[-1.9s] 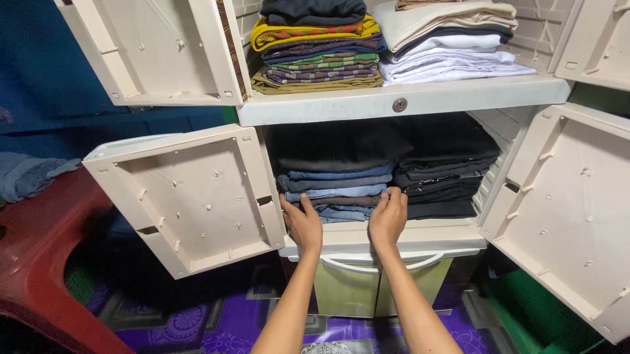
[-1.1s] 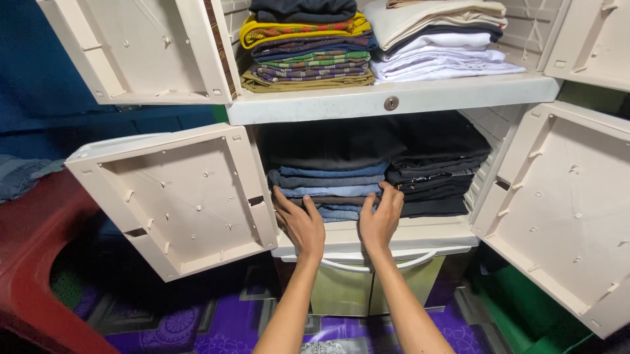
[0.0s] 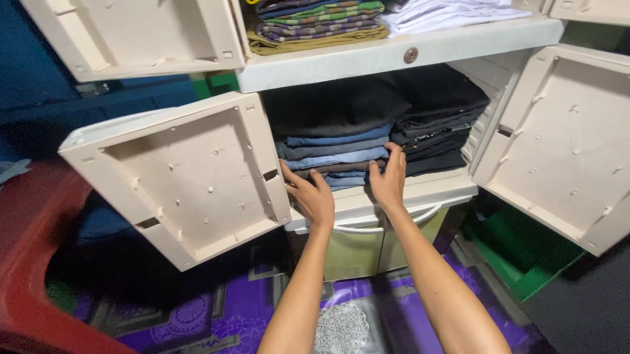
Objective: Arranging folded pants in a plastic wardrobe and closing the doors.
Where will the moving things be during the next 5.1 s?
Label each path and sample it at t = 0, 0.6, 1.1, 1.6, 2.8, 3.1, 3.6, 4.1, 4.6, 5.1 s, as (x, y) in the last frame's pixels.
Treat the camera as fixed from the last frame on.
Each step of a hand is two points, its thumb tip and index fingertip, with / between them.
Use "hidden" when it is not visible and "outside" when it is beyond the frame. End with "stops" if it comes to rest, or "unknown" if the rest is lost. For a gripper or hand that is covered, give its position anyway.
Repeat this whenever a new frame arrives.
stack of folded jeans and trousers: (335, 144) (358, 124) (388, 109) (389, 110) (428, 73) (428, 73) (428, 73) (383, 106) (346, 129) (349, 134)
left hand: (311, 170)/(279, 159) (318, 171)/(290, 156) (328, 170)/(310, 152) (330, 172)/(311, 149) (361, 141)/(352, 105) (420, 132)/(416, 88) (421, 129)/(410, 99) (340, 107)/(317, 115) (330, 108)/(302, 109) (342, 154)/(341, 137)
right hand: (374, 162)/(386, 144) (378, 161)/(392, 141) (381, 160)/(387, 143) (376, 163)/(384, 142) (419, 119)/(415, 97) (449, 132)/(440, 95) (448, 115)/(442, 105) (358, 118)/(357, 100) (341, 129)/(351, 107) (361, 160)/(363, 150)

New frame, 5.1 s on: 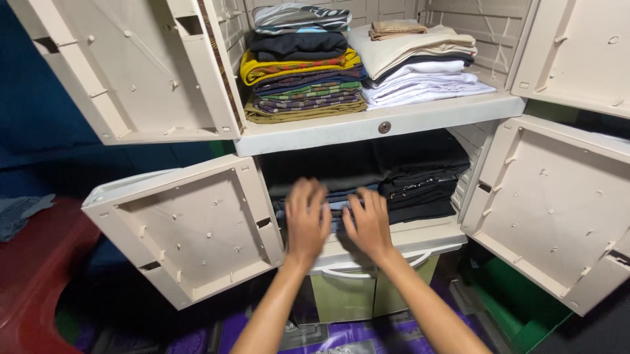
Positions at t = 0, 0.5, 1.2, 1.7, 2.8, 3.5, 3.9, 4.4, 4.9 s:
left hand: (324, 205)/(324, 190) (318, 242)/(316, 229) (319, 243)/(316, 238) (322, 245)/(315, 239) (328, 245)/(314, 226) (322, 244)/(304, 222) (321, 243)/(305, 221) (326, 246)/(304, 222) (326, 245)/(305, 222)
right hand: (346, 208)/(348, 199) (353, 234)/(356, 222) (352, 237)/(356, 223) (352, 237)/(356, 223) (354, 238)/(361, 215) (358, 233)/(369, 212) stops

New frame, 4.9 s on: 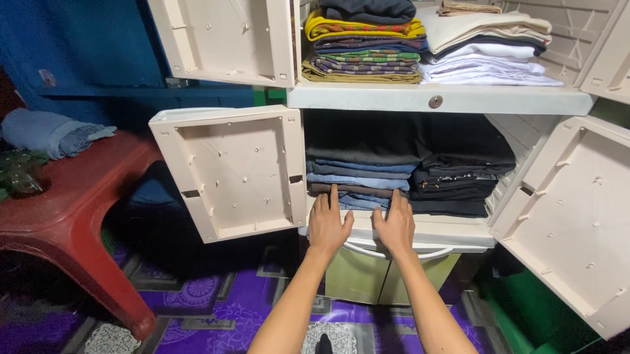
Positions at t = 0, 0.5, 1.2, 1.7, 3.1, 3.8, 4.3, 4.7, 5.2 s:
stack of folded jeans and trousers: (359, 165) (362, 164) (366, 164) (367, 166) (375, 165) stops
left hand: (350, 212)/(334, 187) (351, 212)/(335, 185) (352, 212)/(341, 187) (353, 211)/(344, 186) (434, 214)/(421, 188) (434, 214)/(429, 197) (383, 241)/(386, 220) (333, 245)/(331, 219) (276, 146)/(254, 117)
right hand: (379, 210)/(396, 191) (378, 211)/(396, 191) (379, 212)/(393, 190) (376, 214)/(387, 191) (447, 218)/(464, 195) (447, 219)/(463, 196) (441, 224)/(442, 214) (396, 230)/(399, 212) (323, 165)/(316, 139)

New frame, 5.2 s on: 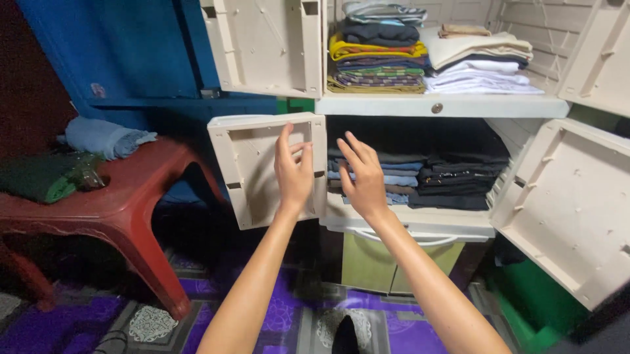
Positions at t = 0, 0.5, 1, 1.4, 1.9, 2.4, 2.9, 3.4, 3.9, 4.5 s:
green and brown wardrobe door: (264, 37) (261, 23) (254, 21) (258, 24) (365, 37) (395, 24) (397, 13) (394, 28) stops
wardrobe door with mirror: (602, 57) (602, 57) (602, 57) (602, 57) (602, 57) (602, 57) (602, 57) (602, 57) (602, 57) outside
left hand: (306, 146)/(289, 124) (274, 83)/(276, 88) (267, 93)/(265, 94) (283, 127)/(278, 114) (344, 132)/(332, 100) (381, 138)/(376, 101) (383, 134)/(389, 96) (393, 131)/(393, 96) outside outside
right hand: (343, 161)/(338, 140) (318, 120)/(309, 92) (319, 120)/(312, 89) (308, 112)/(301, 94) (392, 122)/(379, 112) (431, 107)/(447, 91) (441, 87)/(445, 77) (460, 92)/(460, 79) outside outside

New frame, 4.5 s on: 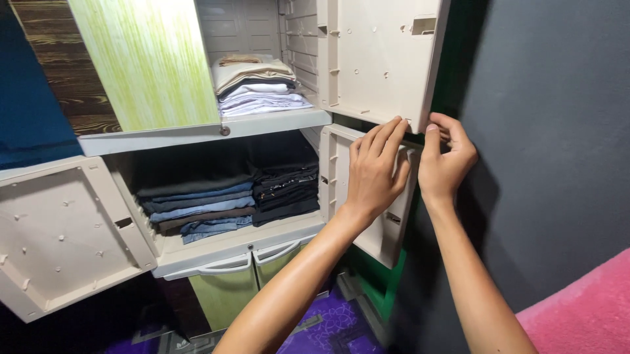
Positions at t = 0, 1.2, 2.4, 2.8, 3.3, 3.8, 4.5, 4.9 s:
wardrobe door with mirror: (379, 57) (263, 66) (264, 63) (266, 52) (264, 46) (262, 59) (229, 122) (229, 122)
left hand: (401, 155)/(407, 122) (237, 164)/(230, 134) (200, 132)/(206, 113) (198, 115)/(202, 116) (199, 116)/(203, 118) (202, 120)/(205, 116) (212, 156)/(214, 129) (189, 244)/(190, 225)
right hand: (435, 127)/(432, 115) (251, 140)/(236, 129) (246, 130)/(245, 119) (246, 124)/(246, 124) (248, 124)/(247, 123) (246, 121)/(245, 121) (247, 137)/(242, 123) (206, 236)/(204, 230)

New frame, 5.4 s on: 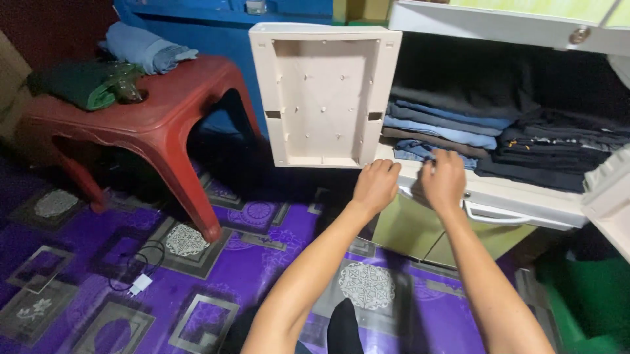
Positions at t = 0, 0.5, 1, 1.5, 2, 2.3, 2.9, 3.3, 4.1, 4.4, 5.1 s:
stack of folded jeans and trousers: (445, 120) (452, 112) (455, 111) (453, 112) (460, 110) (468, 107) (476, 105) (475, 105) (487, 105) (489, 105) (493, 102)
left hand: (392, 180)/(398, 165) (400, 159)/(402, 146) (404, 148)/(393, 144) (400, 148)/(391, 145) (394, 146)/(389, 145) (398, 145)/(393, 140) (411, 146)/(415, 137) (409, 147)/(417, 133) (406, 148)/(391, 119) stops
right hand: (431, 163)/(433, 155) (439, 162)/(441, 151) (443, 160)/(446, 155) (442, 162)/(441, 158) (444, 160)/(445, 161) (450, 158)/(455, 150) (447, 159)/(461, 141) (448, 159)/(476, 138) (446, 160)/(477, 129) (444, 161)/(478, 128) (465, 152)/(489, 128)

